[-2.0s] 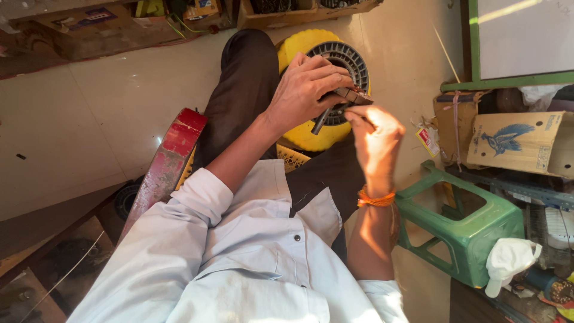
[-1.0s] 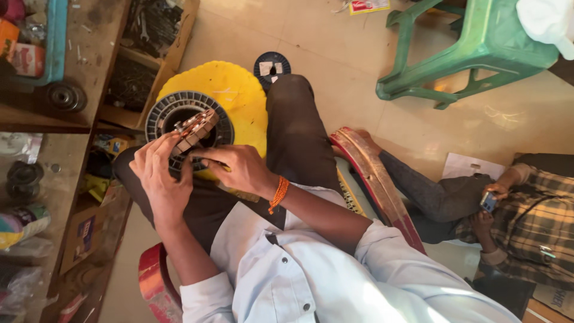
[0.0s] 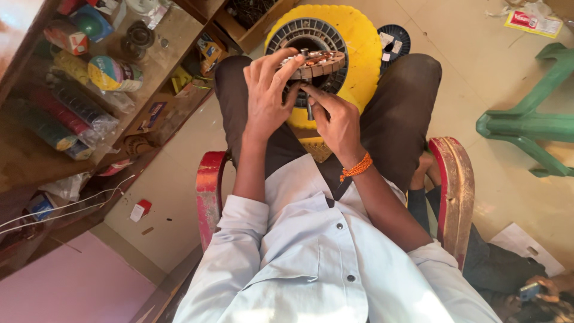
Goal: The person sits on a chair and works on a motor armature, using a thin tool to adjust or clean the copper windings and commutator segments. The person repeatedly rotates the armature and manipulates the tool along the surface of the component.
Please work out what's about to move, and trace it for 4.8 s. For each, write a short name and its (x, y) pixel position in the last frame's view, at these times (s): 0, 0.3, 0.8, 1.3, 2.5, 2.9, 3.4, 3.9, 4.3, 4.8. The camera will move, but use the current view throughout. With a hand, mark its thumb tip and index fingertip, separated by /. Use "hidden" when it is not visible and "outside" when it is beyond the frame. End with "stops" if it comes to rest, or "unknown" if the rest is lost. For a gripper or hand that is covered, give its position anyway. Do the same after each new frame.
motor armature with copper windings and shaft: (313, 67) (310, 67) (312, 62) (316, 60) (326, 67) (329, 66) (328, 65) (321, 61) (316, 59) (319, 56)
thin copper wire: (302, 86) (310, 92) (314, 70) (319, 43) (363, 70) (341, 100) (337, 103) (335, 112) (319, 55) (348, 3)
left hand: (296, 85)/(298, 57) (300, 89)/(311, 80) (304, 85)/(298, 82) (315, 76)/(311, 74) (327, 74)/(318, 55) (326, 76)/(319, 50) (327, 75)/(319, 51) (333, 105)/(343, 87) (317, 79)/(313, 74) (319, 67)/(312, 68)
right hand: (315, 101)/(305, 84) (319, 106)/(311, 90) (332, 114)/(326, 103) (324, 33)/(320, 31) (382, 75)/(384, 69) (348, 103)/(346, 96) (351, 106)/(339, 99) (346, 117)/(339, 108) (330, 56)/(326, 51) outside

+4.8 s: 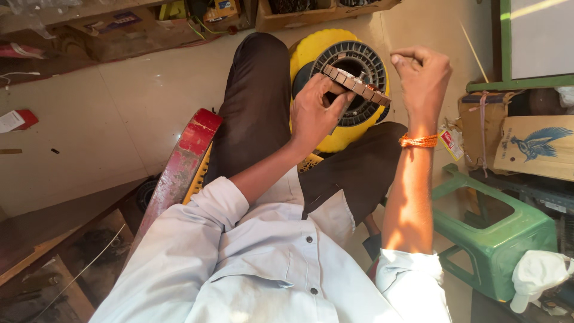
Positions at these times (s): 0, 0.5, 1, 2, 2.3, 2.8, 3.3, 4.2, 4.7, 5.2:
motor armature with copper windings and shaft: (354, 86) (364, 100) (362, 100) (355, 85) (354, 86) (357, 86) (364, 98) (356, 85) stops
thin copper wire: (390, 59) (418, 103) (352, 130) (372, 70) (368, 71) (381, 70) (370, 88) (349, 126) (363, 76) (374, 65)
left hand: (349, 95)/(343, 92) (361, 104)/(369, 88) (358, 106)/(371, 88) (350, 101)/(348, 103) (346, 101)/(343, 104) (348, 98)/(347, 96) (360, 104)/(371, 85) (348, 122)/(358, 104) (346, 105)/(331, 76) (348, 92)/(331, 58)
right hand: (396, 57)/(398, 54) (422, 107)/(425, 103) (363, 138)/(358, 128) (379, 67)/(380, 63) (375, 68)/(377, 64) (384, 67)/(387, 66) (403, 96)/(406, 96) (355, 131)/(354, 128) (370, 75)/(370, 74) (380, 60)/(382, 56)

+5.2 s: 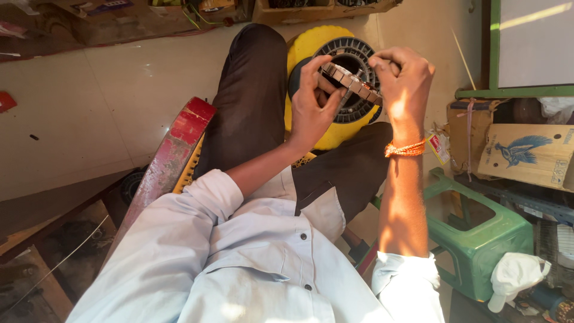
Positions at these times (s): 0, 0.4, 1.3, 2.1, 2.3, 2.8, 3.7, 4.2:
motor armature with copper windings and shaft: (351, 83) (359, 91) (360, 93) (346, 78) (349, 79) (360, 90) (360, 92) (353, 81)
thin copper wire: (370, 65) hidden hidden (358, 72) (365, 67) (378, 69) (360, 108) (346, 123)
left hand: (343, 91)/(327, 55) (358, 101)/(371, 70) (349, 95)/(364, 82) (342, 95)/(339, 94) (347, 91)/(341, 91) (359, 104)/(368, 72) (353, 99)/(364, 78) (342, 114)/(344, 109)
right hand: (375, 60)/(378, 56) (401, 83)/(402, 82) (350, 111)/(348, 104) (366, 69)/(366, 65) (372, 63)/(373, 57) (386, 65)/(387, 63) (361, 114)/(364, 109) (347, 127)/(349, 123)

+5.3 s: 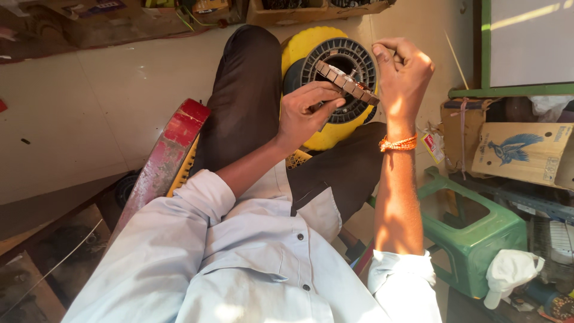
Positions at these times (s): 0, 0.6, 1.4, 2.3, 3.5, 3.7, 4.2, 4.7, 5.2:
motor armature with copper windings and shaft: (346, 83) (348, 83) (355, 95) (355, 93) (342, 79) (344, 79) (355, 89) (348, 90) (351, 93)
thin copper wire: (374, 49) (370, 82) (363, 128) (337, 128) (357, 68) (359, 66) (363, 75) (363, 91) (349, 111)
left hand: (341, 101)/(338, 96) (347, 98)/(347, 90) (350, 103)/(364, 82) (351, 103)/(366, 83) (340, 92)/(336, 95) (340, 86)/(332, 90) (346, 89)/(358, 76) (341, 99)/(358, 80) (341, 100)/(363, 84)
right hand: (378, 48)/(380, 48) (399, 63)/(401, 61) (367, 132)/(369, 127) (348, 136)/(340, 125) (364, 66)/(363, 62) (367, 64)/(365, 60) (369, 70)/(369, 69) (370, 96)/(371, 89) (352, 116)/(355, 112)

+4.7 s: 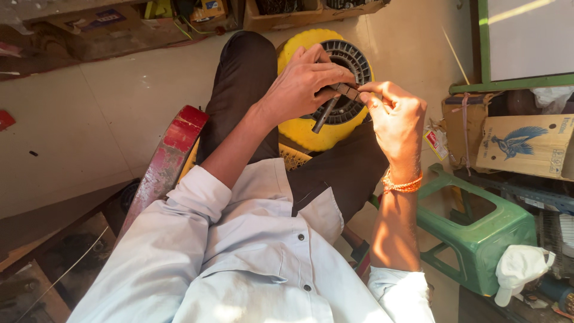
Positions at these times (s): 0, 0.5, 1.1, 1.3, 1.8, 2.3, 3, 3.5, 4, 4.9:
motor armature with copper windings and shaft: (343, 91) (346, 93) (342, 83) (341, 82) (337, 79) (343, 80) (347, 94) (346, 92) (350, 91) (341, 83)
thin copper wire: (358, 91) (345, 111) (334, 137) (343, 120) (349, 75) (361, 64) (367, 97) (349, 109) (353, 108) (345, 112)
left hand: (337, 100)/(352, 80) (337, 101)/(357, 84) (334, 127)/(337, 117) (335, 115)/(333, 109) (337, 100)/(336, 98) (337, 86)/(323, 90) (347, 105)/(357, 83) (344, 101)/(357, 81) (346, 102)/(353, 84) (337, 110)/(337, 103)
right hand: (365, 95)/(366, 88) (348, 116)/(351, 112) (340, 142)/(339, 136) (349, 126)/(348, 122) (353, 71)/(355, 67) (366, 61)/(367, 60) (375, 100)/(375, 99) (354, 113)/(356, 109) (358, 112)/(358, 107) (352, 115)/(353, 111)

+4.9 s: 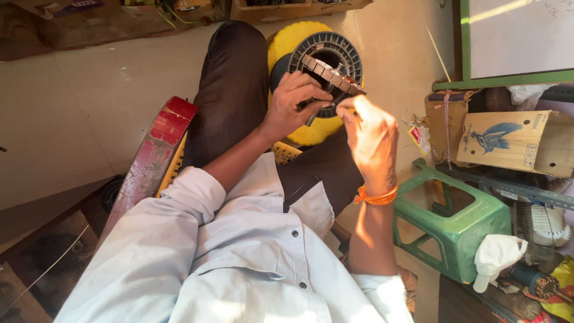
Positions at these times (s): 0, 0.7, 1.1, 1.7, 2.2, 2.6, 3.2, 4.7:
motor armature with copper windings and shaft: (333, 77) (331, 75) (337, 78) (337, 86) (336, 84) (340, 84) (326, 70) (342, 86)
thin copper wire: (337, 107) (342, 68) (356, 77) (357, 94) (352, 94) (347, 88) (339, 79) (341, 106)
left hand: (328, 105)/(329, 97) (328, 83)/(320, 86) (337, 92)/(341, 79) (338, 93)/(350, 76) (341, 96)/(353, 74) (326, 91)/(343, 82) (322, 94)/(322, 89) (341, 91)/(354, 71)
right hand: (344, 109)/(345, 105) (351, 65)/(351, 66) (362, 72)/(363, 73) (362, 99)/(365, 99) (356, 100)/(359, 94) (336, 107)/(334, 99) (346, 80)/(348, 77) (347, 111)/(346, 107)

